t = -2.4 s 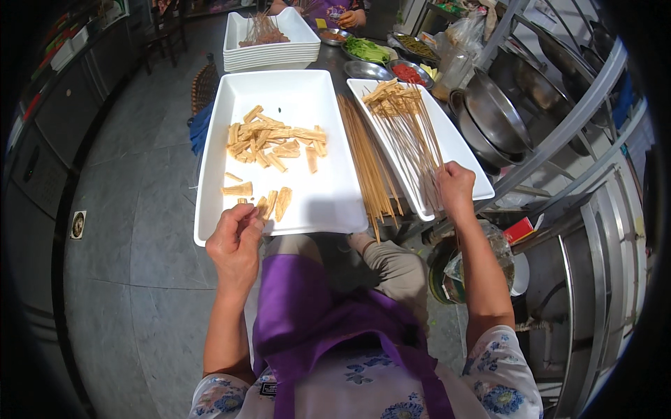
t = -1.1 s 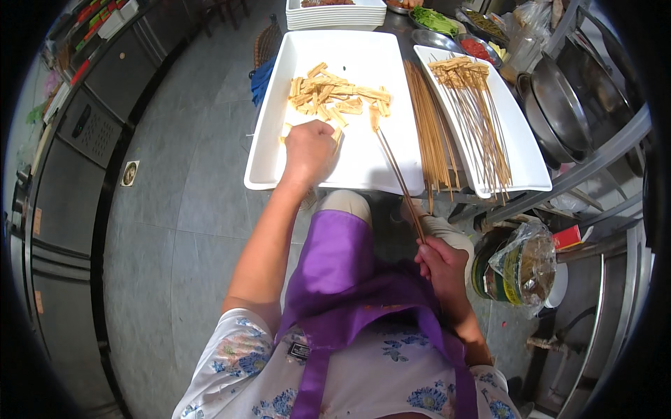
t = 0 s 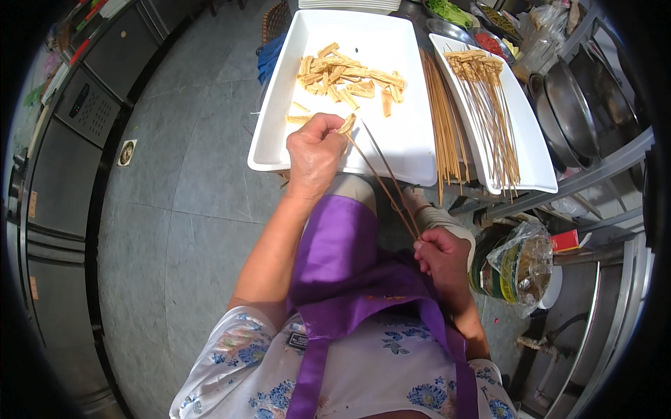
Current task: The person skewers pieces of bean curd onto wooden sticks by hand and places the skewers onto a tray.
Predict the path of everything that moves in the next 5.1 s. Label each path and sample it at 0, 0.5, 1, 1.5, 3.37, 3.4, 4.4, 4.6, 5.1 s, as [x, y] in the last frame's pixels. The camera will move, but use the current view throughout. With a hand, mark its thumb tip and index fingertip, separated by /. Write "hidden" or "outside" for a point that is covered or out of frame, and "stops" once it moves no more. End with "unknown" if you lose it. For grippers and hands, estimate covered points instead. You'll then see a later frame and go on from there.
wooden skewer: [383, 189] [388, 184] [387, 201] [428, 187] [387, 211] [388, 212] [504, 115] [496, 111] hidden
wooden skewer: [393, 179] [406, 175] [391, 182] [565, 229] [398, 196] [397, 195] [515, 121] [504, 111] [532, 136]
bean curd piece: [347, 125] [329, 127] [358, 159] [316, 131] [355, 159] [362, 164] [492, 63] [489, 63] hidden
bean curd piece: [333, 136] [333, 136] [333, 136] [333, 136] [333, 136] [333, 136] hidden hidden [335, 107]
left hand: [338, 135]/[344, 128] [327, 127]/[327, 117] [350, 156]/[352, 143] [315, 137]/[318, 118] [344, 165]/[351, 160] [349, 168]/[356, 163] [328, 140]/[327, 134] [338, 135]/[333, 128] [332, 110]/[334, 108]
right hand: [417, 244]/[417, 244] [421, 244]/[420, 243] [416, 242]/[414, 240] [518, 239]/[525, 223] [414, 251]/[411, 251] [413, 251]/[411, 251] [516, 154]/[514, 155] [508, 134]/[507, 136] [507, 199]/[498, 188]

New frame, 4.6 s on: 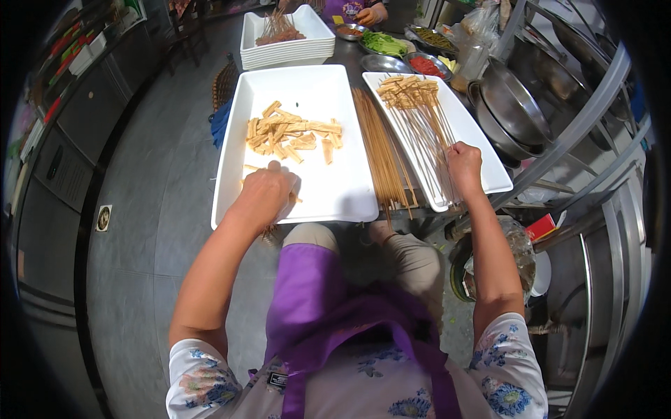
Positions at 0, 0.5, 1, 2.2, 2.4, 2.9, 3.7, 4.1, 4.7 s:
wooden skewer: [445, 128] [465, 148] [332, 227] [324, 207] [372, 188] [445, 118] hidden hidden hidden
bunch of wooden skewers: hidden hidden hidden hidden hidden hidden [381, 141] [389, 155] [395, 183]
bean curd piece: hidden [280, 164] [286, 176] [259, 147] [312, 122] [414, 66] hidden hidden hidden
left hand: [288, 188]/[284, 183] [279, 167]/[281, 164] [280, 176]/[278, 165] [260, 159]/[258, 149] [267, 164]/[267, 151] [296, 178]/[291, 180] [298, 196]/[298, 194] stops
right hand: [452, 149]/[452, 151] [452, 213]/[443, 205] [366, 276]/[361, 272] [386, 265]/[383, 255] [419, 248]/[416, 239] [467, 156]/[466, 151] [380, 161]/[386, 160] [385, 159]/[388, 159] [398, 190]/[397, 181]

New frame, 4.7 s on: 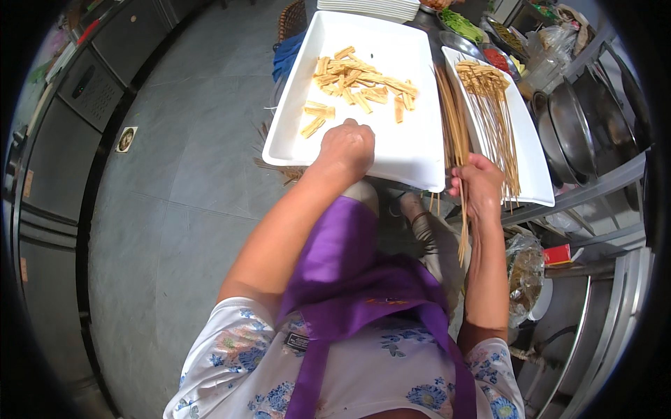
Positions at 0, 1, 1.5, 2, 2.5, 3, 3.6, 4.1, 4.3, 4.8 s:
bunch of wooden skewers: [459, 162] [497, 226] [493, 216] [493, 217] [495, 217] [497, 216] [493, 219] [444, 207] [428, 194] [409, 198]
bean curd piece: hidden hidden hidden hidden hidden hidden hidden [366, 127] [363, 133] [350, 135]
bean curd piece: hidden hidden hidden hidden hidden hidden hidden [365, 107] [353, 109] [335, 114]
left hand: [361, 145]/[360, 144] [364, 145]/[357, 145] [362, 114]/[351, 114] [347, 101]/[346, 103] [328, 105]/[330, 107] [377, 125]/[367, 122] [371, 149]/[366, 142] [368, 127]/[363, 123] [361, 128]/[365, 120] [346, 128]/[355, 118]
right hand: [458, 170]/[459, 161] [447, 271]/[443, 261] [441, 269]/[439, 260] [443, 272]/[442, 261] [447, 270]/[440, 263] [446, 271]/[443, 263] [444, 270]/[440, 263] [433, 266]/[427, 261] [424, 261]/[419, 260] [416, 264]/[412, 264]

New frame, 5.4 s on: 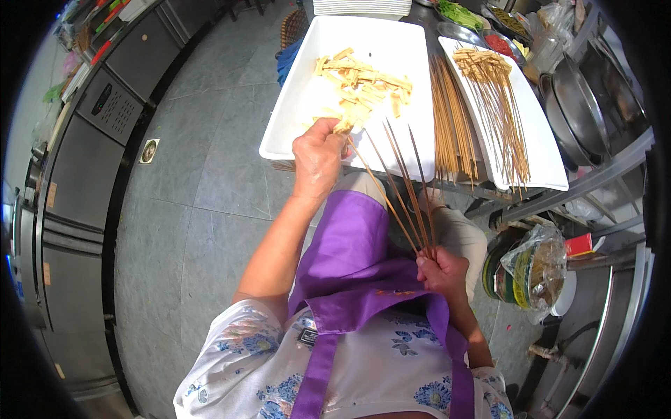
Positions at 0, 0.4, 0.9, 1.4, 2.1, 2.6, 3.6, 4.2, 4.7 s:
bunch of wooden skewers: [407, 194] [405, 193] [405, 195] [401, 194] [418, 185] [408, 188] [410, 185] [454, 177] [529, 111]
bean curd piece: [343, 126] [339, 135] [339, 136] [339, 129] [370, 143] [355, 153] [355, 152] [373, 100] [499, 66]
bean curd piece: [328, 116] [328, 118] [328, 120] [333, 118] [340, 115] [343, 120] [357, 138] [367, 95] [497, 60]
left hand: [341, 137]/[347, 130] [337, 132]/[340, 125] [336, 136]/[339, 126] [336, 140]/[343, 129] [339, 127]/[348, 125] [340, 132]/[349, 124] [348, 142]/[350, 131] [339, 108]/[338, 95] [357, 110]/[353, 109]
right hand: [420, 258]/[418, 258] [422, 260]/[419, 262] [420, 259]/[418, 262] [417, 260]/[415, 260] [425, 252]/[423, 252] [421, 255]/[419, 256] [421, 252]/[418, 254] [465, 236]/[462, 233] [527, 164]/[524, 166]

